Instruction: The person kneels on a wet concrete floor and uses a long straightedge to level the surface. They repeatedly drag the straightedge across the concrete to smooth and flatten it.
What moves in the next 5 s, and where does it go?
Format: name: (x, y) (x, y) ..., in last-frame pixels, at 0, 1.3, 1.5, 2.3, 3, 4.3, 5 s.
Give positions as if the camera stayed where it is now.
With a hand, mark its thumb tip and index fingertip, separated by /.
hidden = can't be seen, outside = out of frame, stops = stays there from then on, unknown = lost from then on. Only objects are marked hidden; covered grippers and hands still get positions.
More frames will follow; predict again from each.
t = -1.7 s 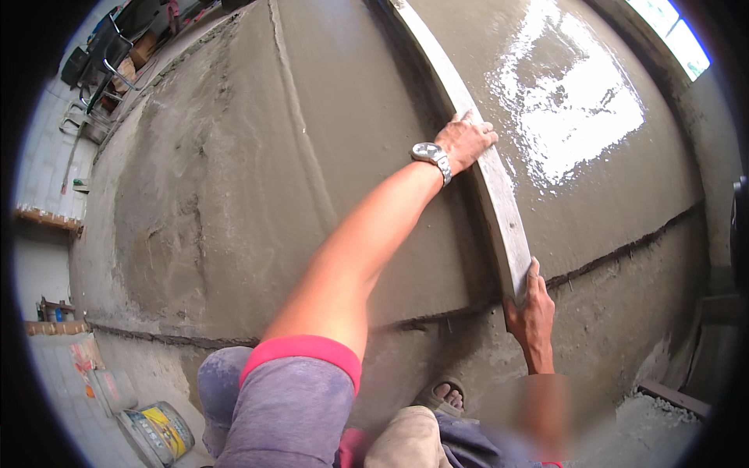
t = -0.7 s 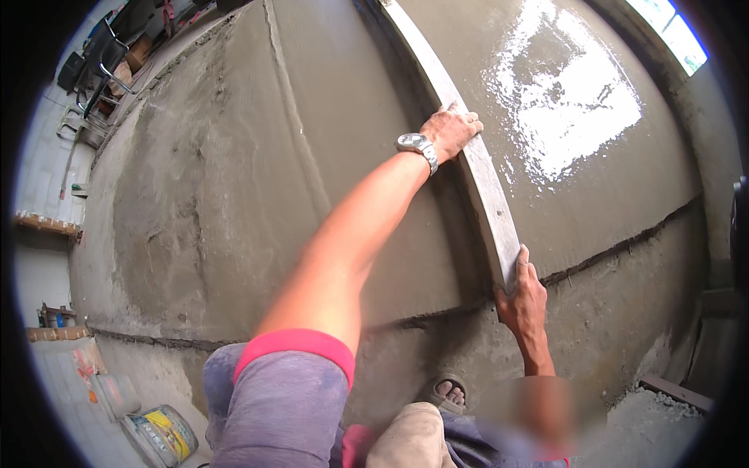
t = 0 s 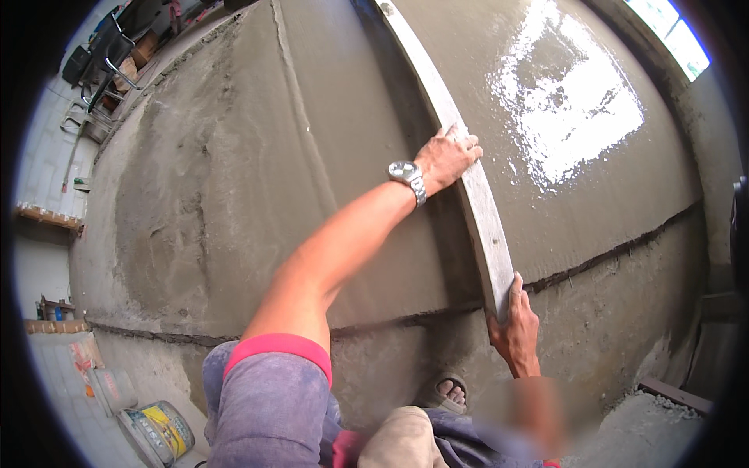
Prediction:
long aluminum straightedge: (448, 116) (425, 99) (416, 91) (410, 102) (400, 112) (389, 137) (446, 93)
left hand: (461, 155)/(474, 150) (435, 133)/(450, 130) (429, 125)/(442, 122) (424, 139)/(437, 133) (418, 151)/(429, 146) (400, 205)/(420, 186) (454, 144)/(470, 140)
right hand: (493, 314)/(520, 272) (468, 294)/(496, 250) (461, 282)/(489, 236) (461, 298)/(488, 253) (454, 314)/(479, 265) (455, 352)/(480, 306) (493, 314)/(522, 272)

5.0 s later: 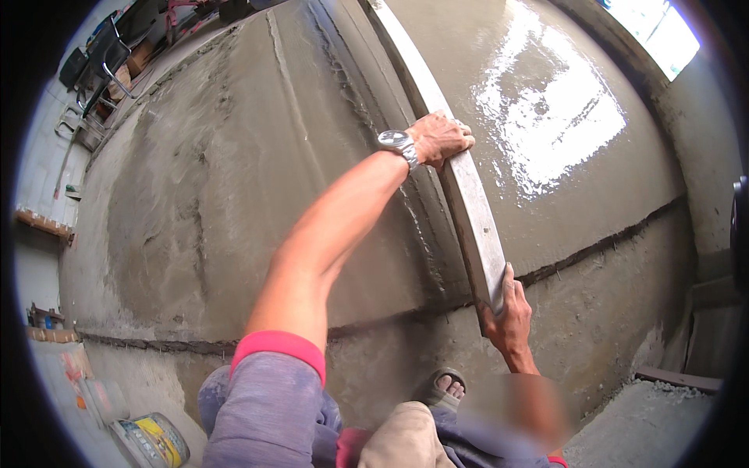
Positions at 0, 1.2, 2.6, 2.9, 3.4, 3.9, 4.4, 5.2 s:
long aluminum straightedge: (435, 103) (463, 115) (413, 122) (404, 125) (383, 127) (381, 126) (375, 131) (355, 133)
left hand: (442, 150)/(457, 145) (468, 156)/(484, 148) (429, 157)/(443, 155) (419, 160)/(433, 158) (394, 159)/(412, 157) (390, 155)/(411, 152) (382, 158)/(404, 156) (359, 161)/(381, 159)
right hand: (487, 306)/(511, 264) (505, 290)/(527, 244) (477, 303)/(496, 255) (469, 306)/(488, 258) (446, 309)/(465, 261) (447, 303)/(464, 251) (439, 316)/(455, 261) (409, 319)/(425, 263)

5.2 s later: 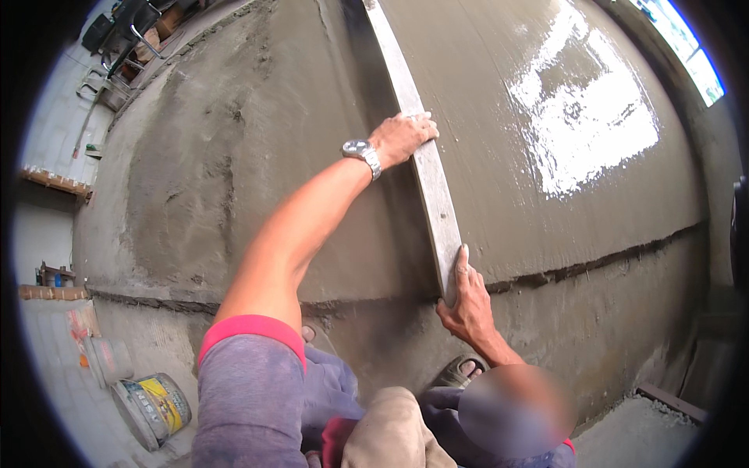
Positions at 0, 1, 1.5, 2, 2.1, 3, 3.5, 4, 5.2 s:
long aluminum straightedge: (410, 103) (393, 101) (379, 103) (384, 108) (378, 105) (376, 105) (374, 102) (377, 104) (356, 105)
left hand: (408, 133)/(431, 133) (393, 132)/(415, 130) (385, 137)/(406, 135) (382, 140)/(405, 137) (376, 137)/(400, 134) (421, 154)/(406, 155) (424, 152)/(406, 154) (427, 151)/(413, 150) (403, 140)/(386, 142)
right hand: (444, 298)/(468, 243) (426, 297)/(450, 241) (420, 301)/(443, 244) (413, 305)/(439, 248) (408, 302)/(434, 244) (399, 315)/(421, 264) (404, 312)/(429, 265) (418, 317)/(439, 276) (395, 315)/(411, 271)

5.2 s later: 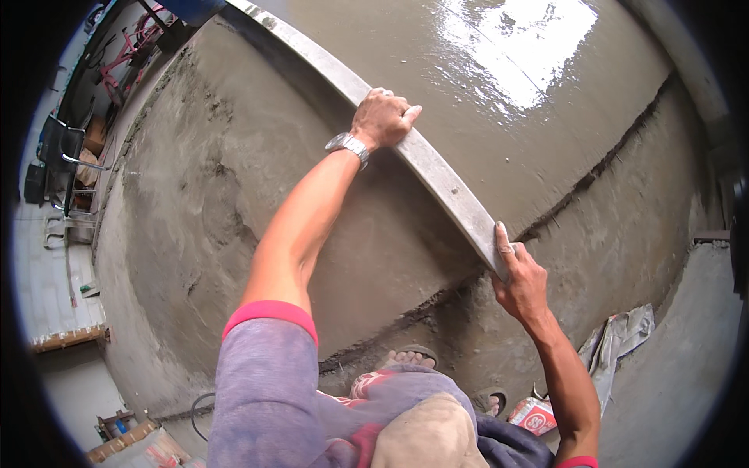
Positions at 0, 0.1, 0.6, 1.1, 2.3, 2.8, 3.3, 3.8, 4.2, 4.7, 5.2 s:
long aluminum straightedge: (357, 90) (354, 90) (353, 93) (375, 80) (374, 88) (368, 93) (337, 89) (337, 100) (335, 104) (342, 111) (323, 114)
left hand: (417, 106)/(398, 117) (415, 109)/(397, 120) (415, 113)/(396, 124) (439, 96)/(418, 104) (436, 109)/(418, 117) (428, 112)/(411, 122) (403, 109)/(389, 122) (402, 118)/(389, 132) (399, 124)/(385, 136) (402, 130)/(388, 142) (384, 131)/(373, 145)
right hand: (497, 273)/(498, 222) (495, 275)/(496, 224) (492, 280)/(491, 223) (521, 252)/(519, 198) (518, 265)/(518, 215) (510, 272)/(511, 221) (493, 269)/(488, 217) (490, 280)/(486, 228) (485, 287)/(480, 233) (487, 297)/(484, 246) (467, 299)/(464, 247)

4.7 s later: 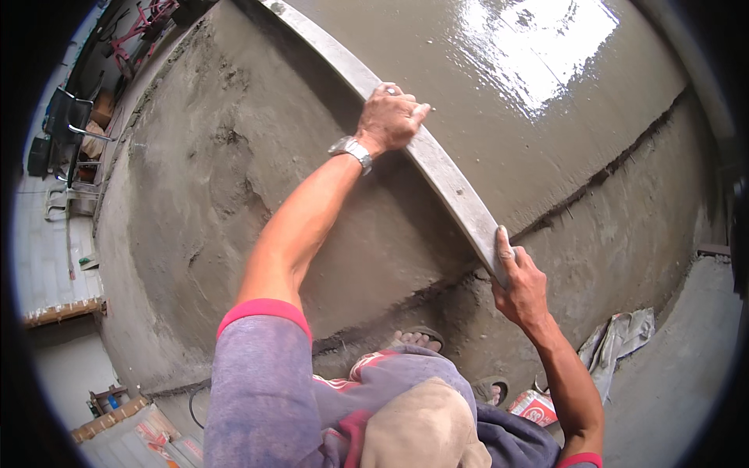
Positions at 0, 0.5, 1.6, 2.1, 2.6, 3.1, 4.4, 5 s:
long aluminum straightedge: (364, 83) (345, 84) (329, 88) (326, 94) (326, 101) (319, 103) (328, 107) (327, 113)
left hand: (423, 107)/(407, 118) (404, 107)/(391, 120) (389, 113)/(376, 126) (387, 119)/(374, 131) (385, 125)/(374, 138) (377, 133)/(368, 148) (395, 127)/(384, 138) (393, 137)/(383, 145)
right hand: (498, 280)/(499, 227) (478, 281)/(479, 226) (466, 287)/(457, 234) (463, 295)/(454, 242) (458, 302)/(449, 251) (451, 306)/(441, 256) (452, 290)/(464, 241) (438, 287)/(475, 255)

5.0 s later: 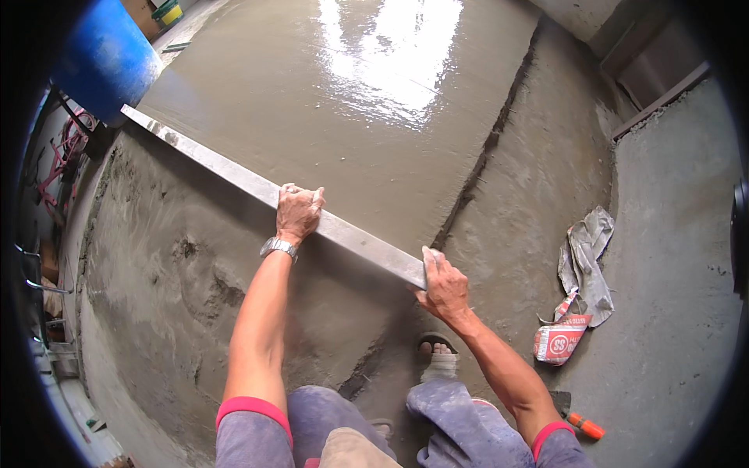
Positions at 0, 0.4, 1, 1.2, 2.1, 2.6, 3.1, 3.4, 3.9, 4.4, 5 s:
long aluminum straightedge: (267, 193) (262, 187) (252, 185) (271, 192) (260, 202) (261, 212) (255, 215) (243, 220) (245, 227) (239, 233) (227, 245)
left hand: (324, 191)/(318, 202) (317, 190)/(311, 203) (311, 187)/(300, 198) (327, 193)/(318, 205) (318, 201)/(309, 215) (316, 210)/(307, 223) (307, 216)/(300, 229) (297, 218)/(292, 232) (297, 225)/(291, 237) (293, 230)/(287, 243) (280, 242)/(278, 256)
right hand: (413, 288)/(427, 248) (414, 288)/(423, 257) (415, 282)/(420, 259) (428, 286)/(434, 262) (423, 296)/(426, 271) (422, 306)/(424, 282) (416, 311)/(416, 286) (409, 314)/(407, 288) (408, 319)/(406, 296) (405, 325)/(404, 302) (391, 335)/(391, 317)

